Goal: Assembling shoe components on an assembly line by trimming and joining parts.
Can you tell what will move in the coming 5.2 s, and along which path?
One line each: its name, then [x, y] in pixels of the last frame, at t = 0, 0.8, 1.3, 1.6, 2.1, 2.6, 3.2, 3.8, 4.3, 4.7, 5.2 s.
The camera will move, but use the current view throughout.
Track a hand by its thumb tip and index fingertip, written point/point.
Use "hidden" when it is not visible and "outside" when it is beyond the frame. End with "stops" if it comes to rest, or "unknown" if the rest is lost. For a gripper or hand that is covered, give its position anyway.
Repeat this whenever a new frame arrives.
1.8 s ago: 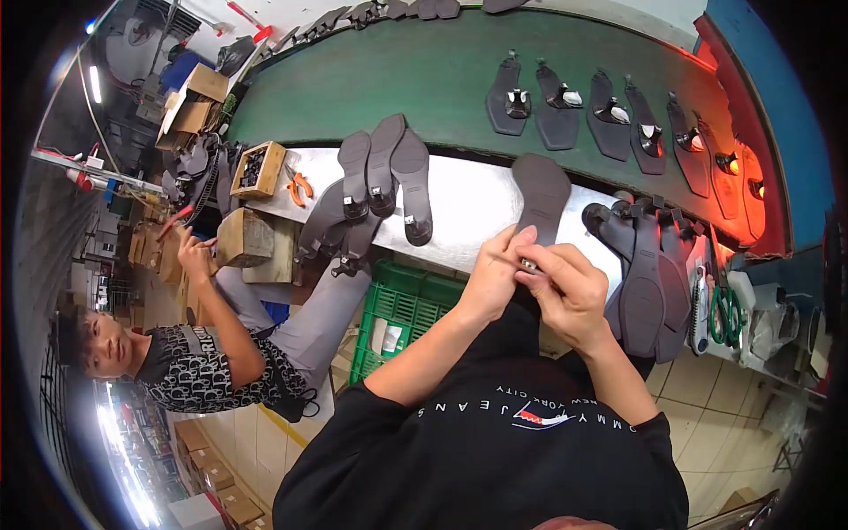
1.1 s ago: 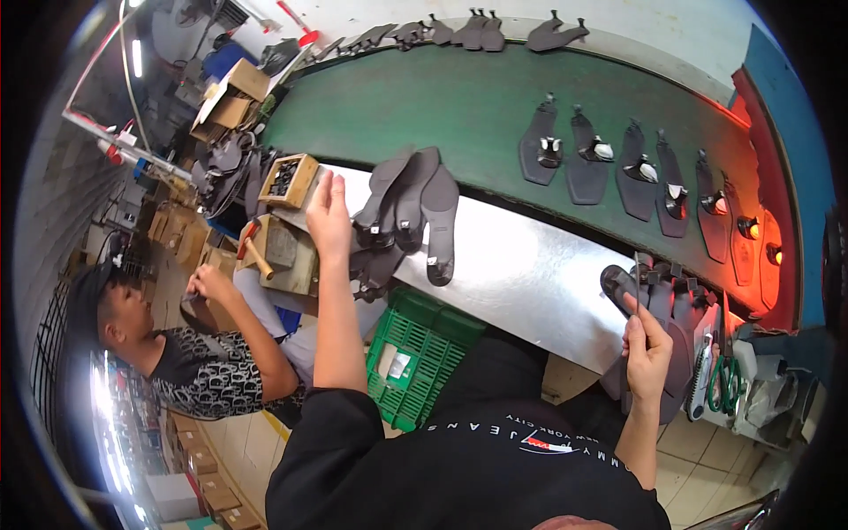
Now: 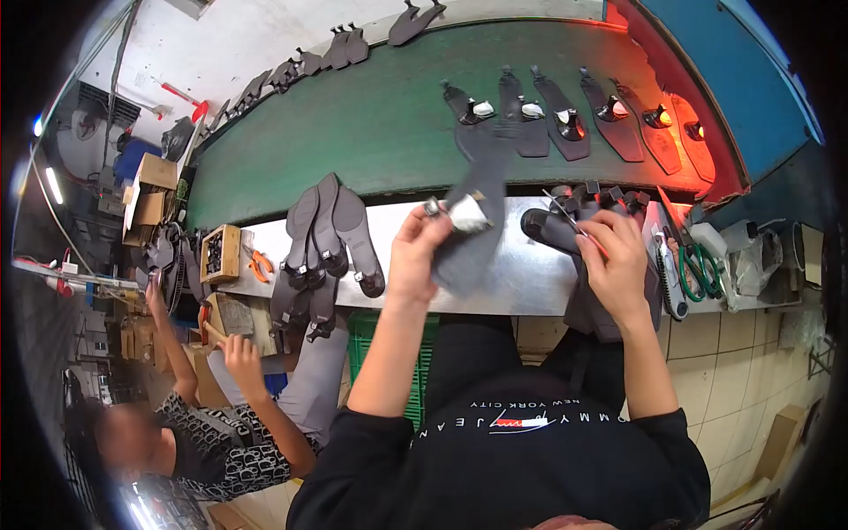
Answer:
black shoe sole: [474, 225] [542, 309] [530, 321] [531, 321] [523, 327] [533, 333] [531, 325] [531, 329] [534, 325] [522, 335] [519, 340]
glossy black heel: [460, 212] [490, 308] [484, 304] [486, 306] [488, 319] [500, 334] [506, 316] [506, 316] [500, 308] [490, 333] [495, 345]
left hand: [446, 221]/[443, 206] [478, 314]/[480, 283] [481, 323]/[480, 292] [483, 326]/[482, 295] [481, 336]/[489, 303] [477, 344]/[502, 321] [486, 333]/[505, 296] [491, 327]/[503, 294] [491, 322]/[504, 289] [489, 325]/[502, 301] [500, 332]/[512, 322]
right hand: [581, 248]/[584, 231] [543, 345]/[566, 320] [542, 344]/[539, 302] [541, 343]/[538, 303] [539, 347]/[530, 307] [535, 350]/[522, 316] [532, 342]/[525, 330] [520, 354]/[526, 336] [519, 352]/[525, 340] [530, 339]/[538, 325] [527, 342]/[539, 336]

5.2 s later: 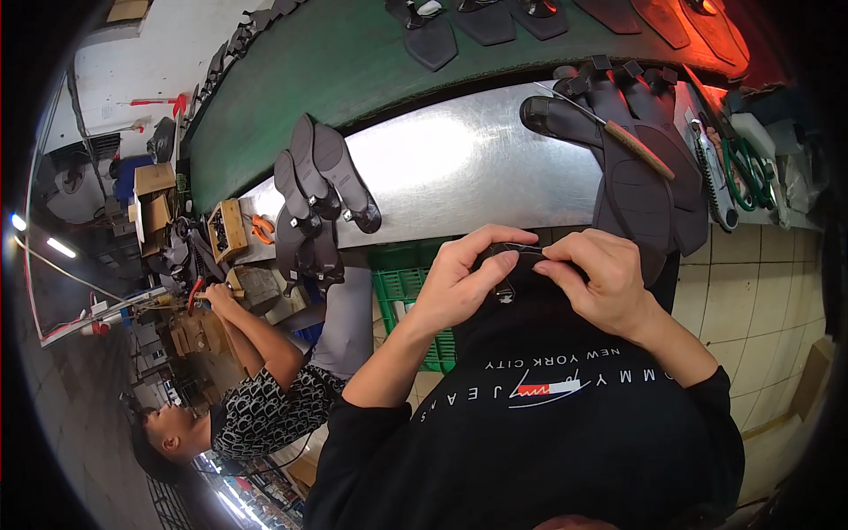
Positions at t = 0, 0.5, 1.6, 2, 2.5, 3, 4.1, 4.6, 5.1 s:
wooden-handled awl: [610, 127] [610, 127] [534, 242] [539, 214] [502, 256] [503, 239] [504, 253] [544, 250] [496, 244]
black shoe sole: [533, 268] [542, 267] [533, 77] [525, 122] [503, 196] [502, 210] [409, 124] [449, 139] [463, 165]
glossy black heel: [504, 276] [500, 279] [477, 220] [481, 238] [429, 252] [424, 258] [464, 253] [465, 229] [469, 244]
left hand: [512, 257]/[526, 242] [520, 264]/[520, 264] [448, 169]/[474, 170] [468, 181]/[485, 185] [378, 217]/[459, 218] [348, 238]/[452, 219] [398, 188]/[463, 211] [431, 190]/[477, 198] [474, 216]/[489, 213]
right hand: [546, 266]/[559, 259] [545, 273]/[550, 263] [551, 244]/[533, 181] [539, 221]/[526, 194] [505, 259]/[490, 220] [515, 249]/[502, 237] [508, 262]/[521, 259] [520, 265]/[520, 243] [480, 257]/[461, 227]

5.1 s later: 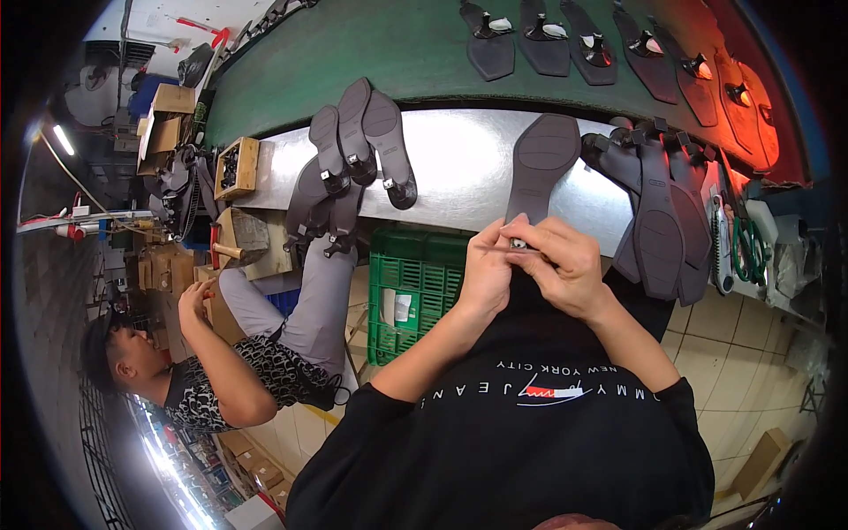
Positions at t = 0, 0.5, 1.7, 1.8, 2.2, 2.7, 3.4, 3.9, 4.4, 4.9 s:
wooden-handled awl: [533, 252] [612, 204] [650, 200] [655, 202] [662, 190] [659, 184] stops
black shoe sole: [541, 170] [415, 132] hidden hidden hidden hidden [327, 133] stops
black shoe sole: [489, 46] [489, 46] [489, 46] [489, 46] [483, 45] [657, 232] [591, 247] [584, 255] [583, 256] [584, 265]
glossy black heel: [519, 242] [408, 206] hidden hidden hidden hidden [316, 182] stops
glossy black heel: [494, 28] [494, 28] [473, 32] [473, 36] [477, 39] [542, 160] [543, 232] [540, 228] [541, 229] [546, 251]
left hand: [513, 223]/[527, 223] [388, 168]/[397, 162] [464, 30]/[451, 27] [467, 36]/[453, 33] [468, 44]/[447, 36] [511, 158]/[513, 130] [528, 234]/[531, 199] [530, 238]/[537, 206] [531, 245]/[537, 208] [528, 264]/[542, 231]
right hand: [515, 259]/[510, 226] [605, 208]/[592, 180] [621, 178]/[621, 153] [624, 184]/[627, 152] [631, 200]/[646, 171] [635, 210]/[651, 181] [588, 287]/[602, 241] [588, 284]/[595, 236] [588, 286]/[591, 238] [587, 291]/[587, 246]

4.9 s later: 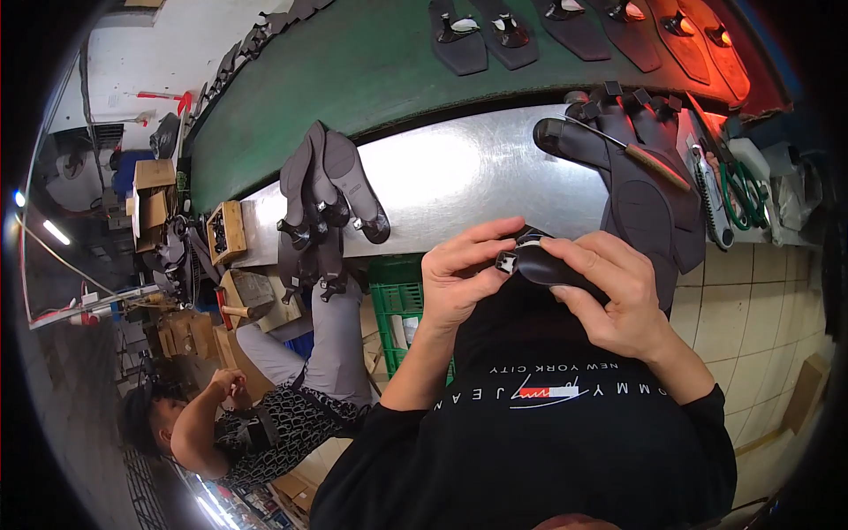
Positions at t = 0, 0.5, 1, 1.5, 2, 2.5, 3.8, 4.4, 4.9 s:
wooden-handled awl: [631, 151] [631, 151] [631, 151] [631, 151] [631, 151] [631, 151] [642, 162] [567, 208] [514, 236]
black shoe sole: [554, 268] [557, 270] [556, 263] [553, 260] [551, 262] [540, 282] [511, 217] [452, 111] [503, 101]
glossy black heel: [515, 258] [524, 266] [529, 248] [521, 243] [516, 243] [512, 281] hidden [427, 219] [468, 228]
left hand: [504, 274]/[509, 239] [507, 279]/[523, 250] [511, 268]/[522, 227] [513, 255]/[518, 224] [502, 249]/[514, 217] [511, 255]/[532, 250] [414, 235]/[419, 216] [420, 189]/[438, 181] [460, 187]/[486, 190]
right hand: [568, 289]/[555, 245] [560, 287]/[550, 242] [557, 280]/[550, 264] [549, 293]/[551, 268] [548, 290]/[552, 273] [555, 279]/[568, 271] [603, 169]/[596, 164] [571, 206]/[567, 180] [538, 242]/[523, 198]

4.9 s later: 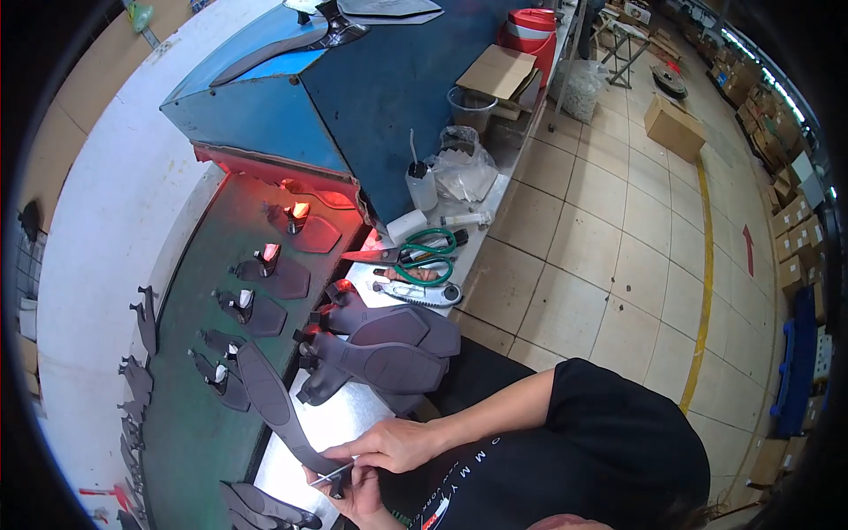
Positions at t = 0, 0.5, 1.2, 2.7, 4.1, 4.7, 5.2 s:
wooden-handled awl: [355, 464] [379, 466] [363, 463] [354, 426] [336, 375] stops
black shoe sole: [273, 404] [320, 393] [335, 407] [226, 517] hidden hidden hidden
black shoe sole: [221, 383] [221, 383] [221, 383] [221, 383] [280, 451] [364, 438] [371, 445]
glossy black heel: [334, 484] [345, 474] [344, 488] outside hidden hidden hidden
glossy black heel: [217, 376] [217, 376] [217, 376] [217, 376] [256, 427] [354, 463] [355, 469]
left hand: [305, 470]/[318, 458] [299, 473]/[331, 456] [291, 503]/[334, 470] outside [261, 443]/[249, 436] [350, 477]/[329, 462] [354, 480]/[332, 466]
right hand: [360, 459]/[325, 452] [384, 464]/[355, 439] [374, 457]/[366, 455] [365, 421]/[372, 424] [335, 400]/[311, 381] [386, 462]/[369, 437] [392, 457]/[347, 439]

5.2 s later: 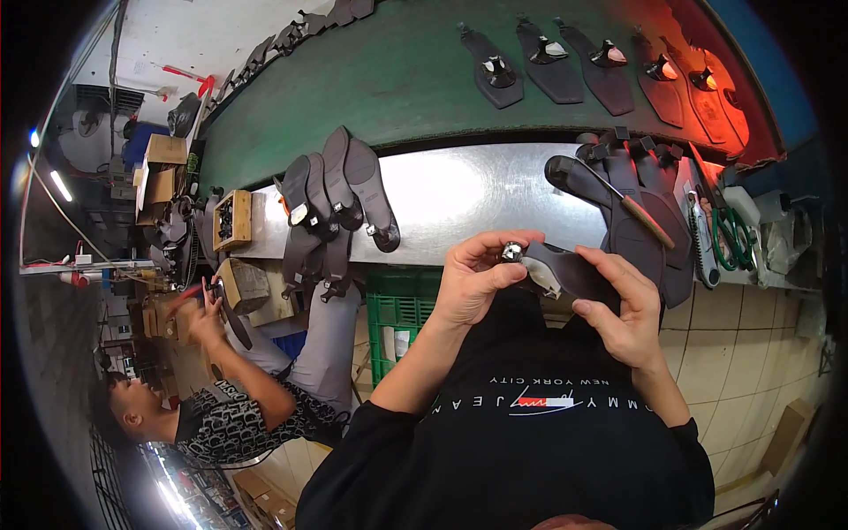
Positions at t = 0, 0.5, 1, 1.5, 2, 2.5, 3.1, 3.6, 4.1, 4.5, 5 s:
black shoe sole: [580, 276] [575, 255] [587, 256] [568, 281] [568, 283] [562, 292] [563, 302] [563, 293] stops
glossy black heel: [530, 266] [551, 311] [533, 272] [525, 258] [526, 263] [529, 279] [532, 298] [543, 277] [538, 272] [539, 271] [526, 273]
left hand: [520, 274]/[523, 241] [546, 306]/[554, 279] [521, 280]/[528, 248] [517, 274]/[521, 240] [521, 277]/[530, 243] [516, 292]/[534, 260] [517, 299]/[543, 274] [522, 284]/[549, 253] [525, 283]/[546, 257] [532, 280]/[548, 249] [522, 272]/[538, 240]
right hand: [581, 306]/[585, 249] [561, 286]/[572, 224] [580, 288]/[585, 227] [574, 301]/[576, 258] [577, 301]/[576, 260] [573, 306]/[573, 265] [563, 313]/[562, 271] [564, 302]/[559, 289] [560, 324]/[555, 294] [556, 320]/[560, 296] [550, 315]/[555, 298]

